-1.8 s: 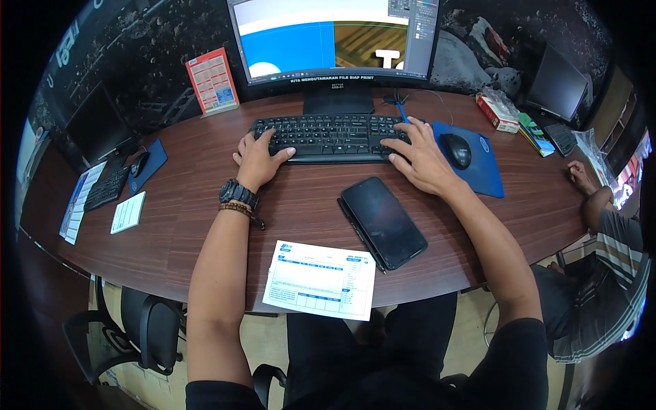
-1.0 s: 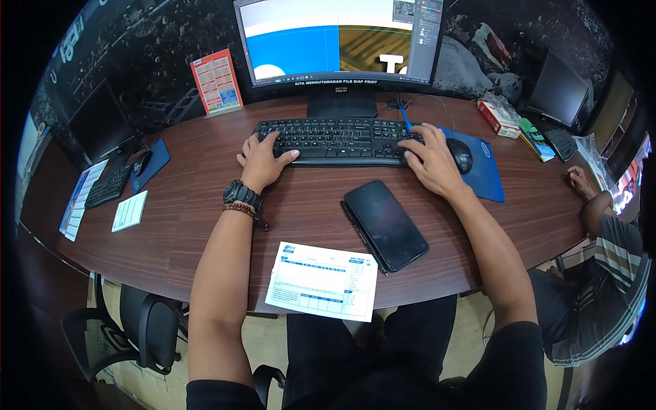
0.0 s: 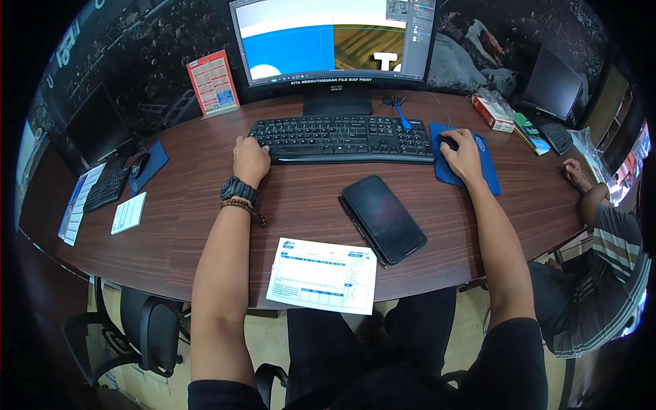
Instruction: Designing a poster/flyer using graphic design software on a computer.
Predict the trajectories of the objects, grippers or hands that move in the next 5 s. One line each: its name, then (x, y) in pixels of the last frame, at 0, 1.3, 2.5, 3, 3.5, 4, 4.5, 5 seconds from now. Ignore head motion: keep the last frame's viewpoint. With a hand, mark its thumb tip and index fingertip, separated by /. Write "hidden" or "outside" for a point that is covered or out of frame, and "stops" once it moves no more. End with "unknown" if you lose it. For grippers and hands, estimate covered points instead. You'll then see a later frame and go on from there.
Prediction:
left hand: (265, 147)/(256, 144) (284, 143)/(267, 142) (288, 148)/(271, 131) (287, 150)/(271, 131) (288, 149)/(272, 134) (295, 150)/(275, 136) (295, 154)/(255, 140) (294, 153)/(256, 143)
right hand: (446, 145)/(445, 134) (342, 132)/(343, 123) (444, 144)/(446, 133) stops

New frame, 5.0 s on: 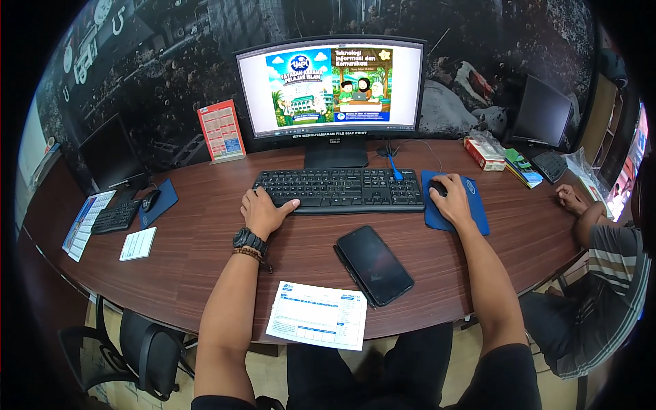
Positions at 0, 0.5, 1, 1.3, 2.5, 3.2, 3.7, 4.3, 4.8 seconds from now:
left hand: (296, 203)/(260, 192) (267, 198)/(267, 194) (290, 201)/(258, 191) (290, 201)/(259, 197) (286, 198)/(261, 199) (282, 199)/(265, 195) (282, 199)/(266, 194) (291, 199)/(267, 187) (293, 199)/(268, 186)
right hand: (434, 190)/(436, 179) (433, 190)/(436, 179) (434, 190)/(437, 179) (436, 189)/(438, 179) (436, 189)/(439, 179) (437, 189)/(440, 179) (437, 189)/(440, 179) (404, 201)/(398, 191) (380, 215)/(373, 202)

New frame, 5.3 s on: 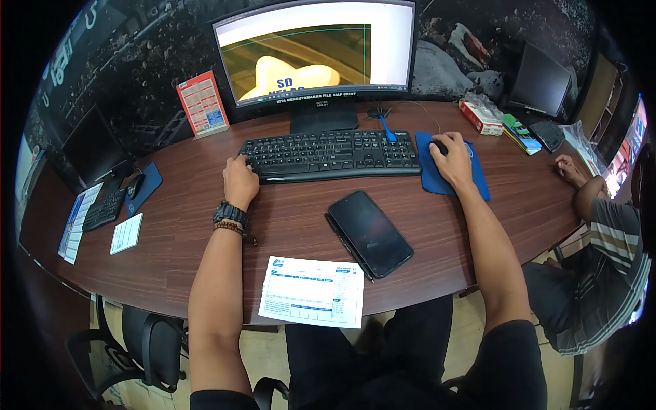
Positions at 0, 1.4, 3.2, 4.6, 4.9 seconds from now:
left hand: (249, 166)/(246, 157) (262, 161)/(252, 152) (291, 162)/(268, 145) (282, 159)/(253, 161) (285, 166)/(255, 156)

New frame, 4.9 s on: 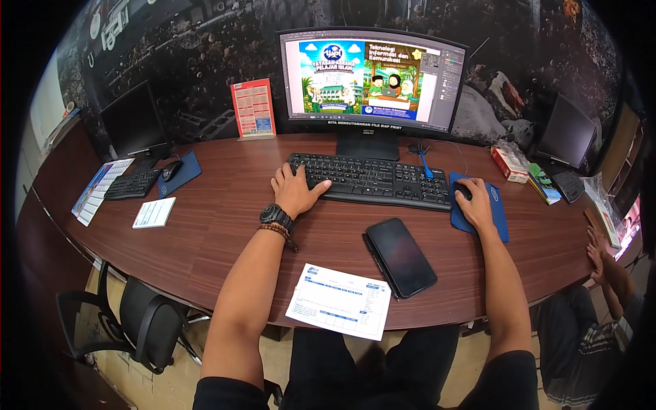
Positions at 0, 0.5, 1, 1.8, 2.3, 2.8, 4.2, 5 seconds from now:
left hand: (328, 183)/(299, 168) (327, 182)/(308, 171) (313, 179)/(295, 171) unknown

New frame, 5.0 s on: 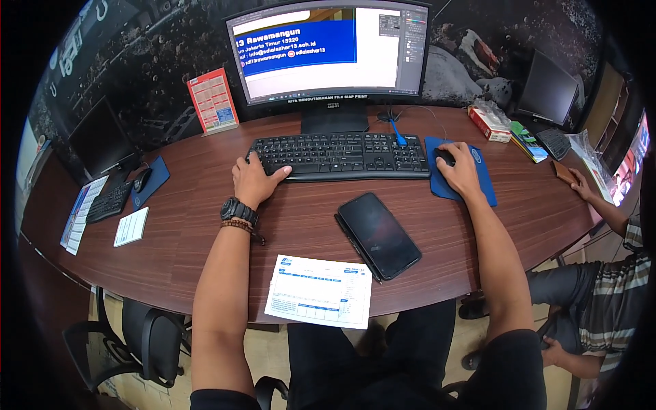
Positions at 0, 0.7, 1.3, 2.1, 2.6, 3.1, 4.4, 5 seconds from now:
left hand: (285, 168)/(254, 155) (289, 170)/(252, 167) (294, 162)/(269, 149) (294, 160)/(270, 151) (316, 174)/(307, 159) (289, 163)/(271, 147) (291, 166)/(280, 159) unknown
right hand: (441, 159)/(443, 147) (441, 159)/(443, 147) (429, 160)/(428, 146) (424, 151)/(421, 142) (442, 157)/(445, 146) stops

